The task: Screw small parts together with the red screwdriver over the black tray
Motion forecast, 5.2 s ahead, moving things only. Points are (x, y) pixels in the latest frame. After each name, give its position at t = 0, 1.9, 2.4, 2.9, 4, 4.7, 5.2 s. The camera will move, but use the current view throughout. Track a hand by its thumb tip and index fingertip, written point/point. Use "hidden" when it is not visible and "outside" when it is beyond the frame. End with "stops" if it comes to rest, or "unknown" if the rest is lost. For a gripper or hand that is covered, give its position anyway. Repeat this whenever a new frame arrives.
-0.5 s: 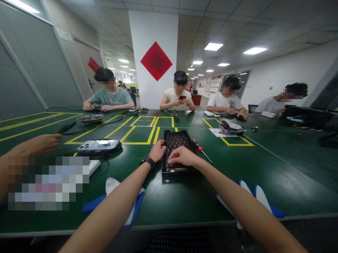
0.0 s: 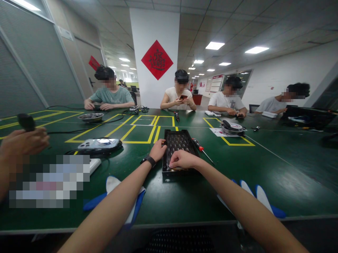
red and black screwdriver: (201, 148) (202, 132) (177, 128) (186, 128) (187, 133) stops
right hand: (171, 167)/(170, 167) (202, 129)/(197, 132) (181, 128)/(175, 128) (184, 133)/(181, 130) (188, 137)/(185, 135) (187, 139)/(184, 135) (187, 139)/(183, 136)

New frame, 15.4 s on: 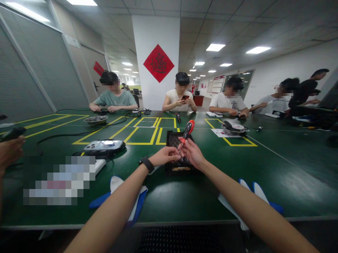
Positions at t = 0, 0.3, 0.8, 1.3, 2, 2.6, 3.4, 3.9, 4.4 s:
red and black screwdriver: (184, 138) (183, 138) (189, 138) (189, 137) (192, 139) (185, 140) (202, 142) (199, 144) (201, 146)
left hand: (180, 158)/(180, 158) (180, 161)/(179, 159) (180, 158)/(181, 157) (180, 160)/(180, 156) (179, 157)/(181, 155) (179, 160)/(180, 158) (169, 148)/(167, 144) stops
right hand: (187, 141)/(181, 139) (187, 141)/(181, 139) (187, 141)/(182, 138) (187, 141)/(181, 138) (189, 141)/(184, 138) (190, 140)/(184, 137) (199, 139)/(200, 142) (198, 146)/(201, 146) (186, 155)/(185, 153)

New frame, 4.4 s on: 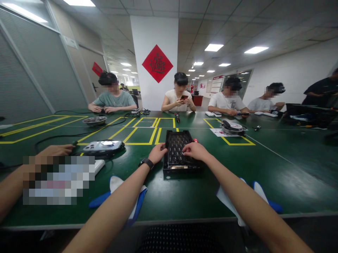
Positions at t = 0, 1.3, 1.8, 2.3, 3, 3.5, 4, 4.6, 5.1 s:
right hand: (184, 155)/(184, 153) (185, 162)/(183, 160) (185, 162)/(183, 161) (185, 162)/(184, 163) (184, 162)/(182, 161) (186, 165)/(181, 163) (185, 165)/(181, 163) (185, 165)/(180, 162) (193, 142)/(190, 142)

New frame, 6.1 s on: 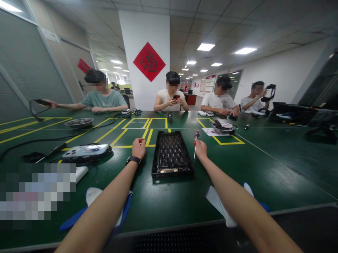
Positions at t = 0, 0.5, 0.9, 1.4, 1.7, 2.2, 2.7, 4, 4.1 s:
red and black screwdriver: (196, 142) (201, 137) (200, 136) (183, 135) (183, 133) (180, 130) (179, 134) stops
left hand: (144, 141)/(143, 140) (152, 135)/(152, 134) (160, 130)/(162, 130) (175, 144)/(175, 147) (179, 154)/(177, 153) (176, 151)/(176, 152) (177, 156)/(177, 157) stops
right hand: (197, 139)/(193, 145) (202, 132)/(200, 136) (201, 131)/(198, 136) (187, 134)/(180, 134) (188, 134)/(180, 133) (178, 140)/(175, 138) (177, 142)/(175, 141) (177, 144)/(174, 142) (176, 145)/(174, 143)

